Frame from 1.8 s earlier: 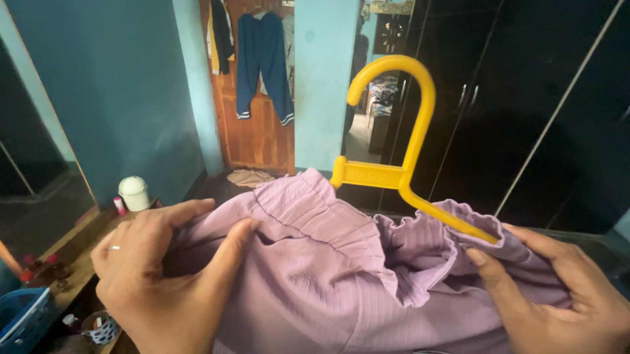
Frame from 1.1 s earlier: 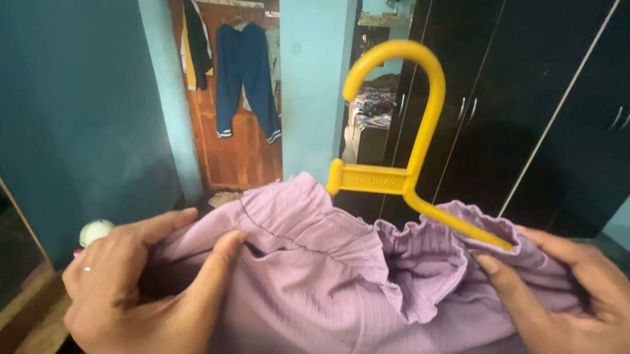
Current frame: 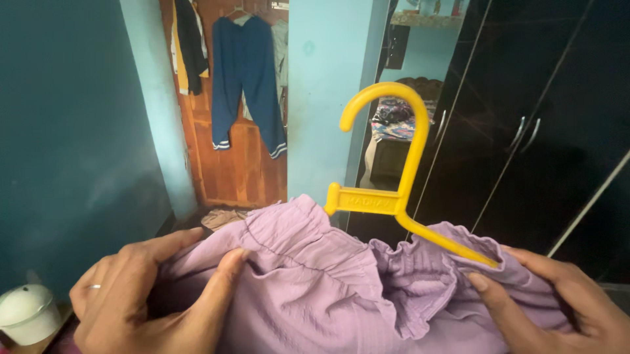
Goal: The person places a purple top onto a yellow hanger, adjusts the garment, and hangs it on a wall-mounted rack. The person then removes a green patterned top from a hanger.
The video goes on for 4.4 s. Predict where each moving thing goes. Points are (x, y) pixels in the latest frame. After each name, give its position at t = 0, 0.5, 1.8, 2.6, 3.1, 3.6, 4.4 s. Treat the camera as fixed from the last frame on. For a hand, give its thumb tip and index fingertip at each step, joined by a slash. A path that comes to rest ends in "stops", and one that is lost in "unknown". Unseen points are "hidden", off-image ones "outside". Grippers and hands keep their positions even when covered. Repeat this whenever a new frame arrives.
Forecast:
purple garment on a yellow hanger: (340, 293) (347, 329) (382, 340) (362, 344) (387, 332) (339, 310) (307, 237)
left hand: (240, 251)/(196, 240) (227, 280)/(168, 272) (245, 294)/(178, 286) (250, 304)/(197, 296) (270, 290)/(217, 277) (241, 278)/(194, 265) (233, 220)/(195, 202)
right hand: (482, 285)/(501, 255) (504, 321)/(516, 280) (553, 314)/(586, 286) (523, 322)/(542, 291) (545, 315)/(566, 284) (490, 302)/(503, 275) (418, 228)/(421, 213)

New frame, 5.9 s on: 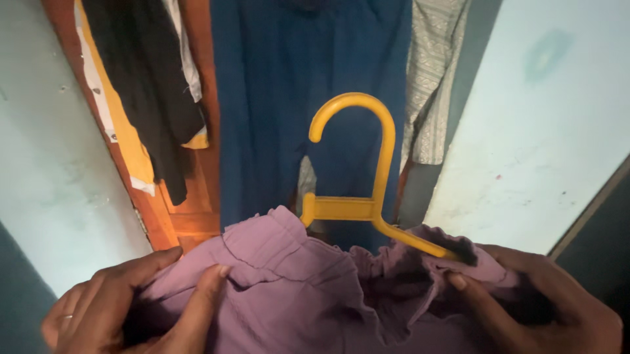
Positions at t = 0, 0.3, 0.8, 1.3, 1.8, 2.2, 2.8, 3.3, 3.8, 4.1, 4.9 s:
purple garment on a yellow hanger: (315, 298) (321, 292) (322, 250) (338, 231) (337, 210) (323, 187) (290, 152) (291, 115) (292, 90) (292, 89) (293, 76)
left hand: (213, 277)/(165, 261) (224, 274)/(180, 252) (252, 224)/(226, 205) (319, 203)/(304, 169) (320, 161)/(320, 148) (309, 131)/(301, 126) (296, 83)/(287, 57) (291, 37)/outside outside outside outside
right hand: (465, 281)/(484, 252) (443, 277)/(458, 252) (427, 240)/(436, 217) (414, 217)/(423, 204) (424, 200)/(431, 188) (398, 168)/(407, 148) (335, 104)/(365, 29) (324, 41)/outside outside outside outside

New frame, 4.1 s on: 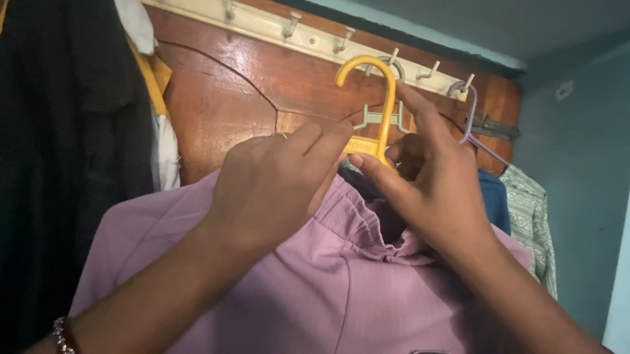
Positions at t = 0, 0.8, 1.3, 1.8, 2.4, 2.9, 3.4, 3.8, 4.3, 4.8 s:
purple garment on a yellow hanger: (320, 285) (315, 262) (314, 249) (328, 254) (325, 250) (327, 234) (323, 226) (321, 222) (318, 212) (315, 213)
left hand: (335, 164)/(345, 126) (339, 136)/(325, 121) (340, 124)/(324, 111) (353, 129)/(340, 111) (339, 115)/(329, 96) (342, 109)/(333, 81) (343, 96)/(337, 45) (323, 76)/(328, 52) (327, 66)/(324, 62) (318, 67)/(318, 65)
right hand: (357, 164)/(399, 85) (356, 143)/(399, 63) (355, 130)/(394, 57) (366, 138)/(404, 72) (351, 117)/(386, 59) (347, 112)/(377, 56) (347, 99)/(365, 52) (341, 89)/(360, 47) (342, 77)/(366, 41) (340, 76)/(367, 38)

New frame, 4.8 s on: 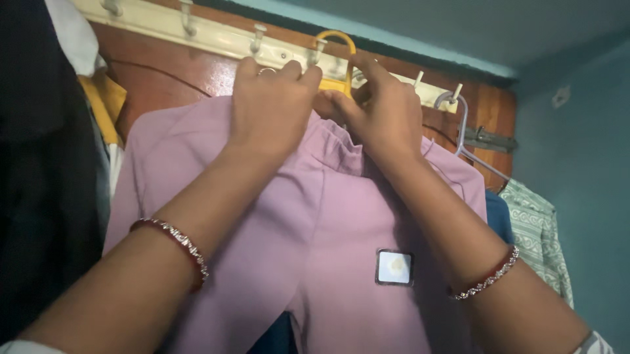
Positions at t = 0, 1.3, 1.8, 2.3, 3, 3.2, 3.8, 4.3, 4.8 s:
purple garment on a yellow hanger: (305, 241) (286, 251) (285, 256) (250, 248) stops
left hand: (306, 88)/(306, 86) (283, 110)/(285, 100) (289, 120)/(290, 95) (342, 137)/(338, 100) (389, 149)/(390, 114) (390, 150)/(392, 116) (420, 162)/(415, 134) (431, 168)/(431, 141) (410, 161)/(396, 145)
right hand: (330, 97)/(354, 58) (305, 117)/(333, 79) (318, 120)/(340, 81) (349, 113)/(364, 82) (400, 123)/(408, 100) (410, 126)/(419, 101) (435, 144)/(442, 122) (447, 145)/(454, 123) (428, 140)/(430, 121)

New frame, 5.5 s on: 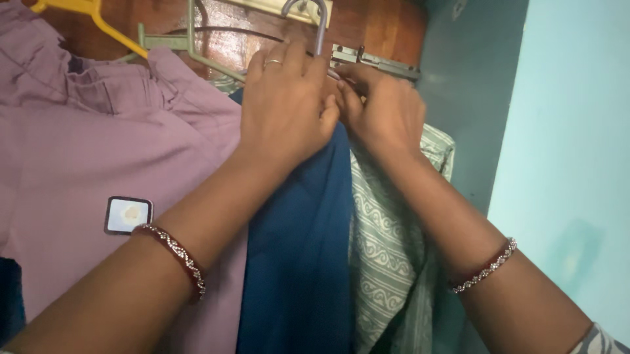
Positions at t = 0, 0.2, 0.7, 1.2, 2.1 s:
green patterned top on a lilac hanger: (389, 246) (396, 248) (396, 238) (417, 243) (554, 233)
left hand: (332, 100)/(319, 65) (333, 100)/(316, 63) (330, 102)/(306, 89) (349, 98)/(338, 77) (453, 89)/(460, 87)
right hand: (341, 83)/(341, 69) (356, 79)/(356, 64) (384, 59)/(382, 42) (415, 76)/(418, 62) (579, 82)/(564, 69)

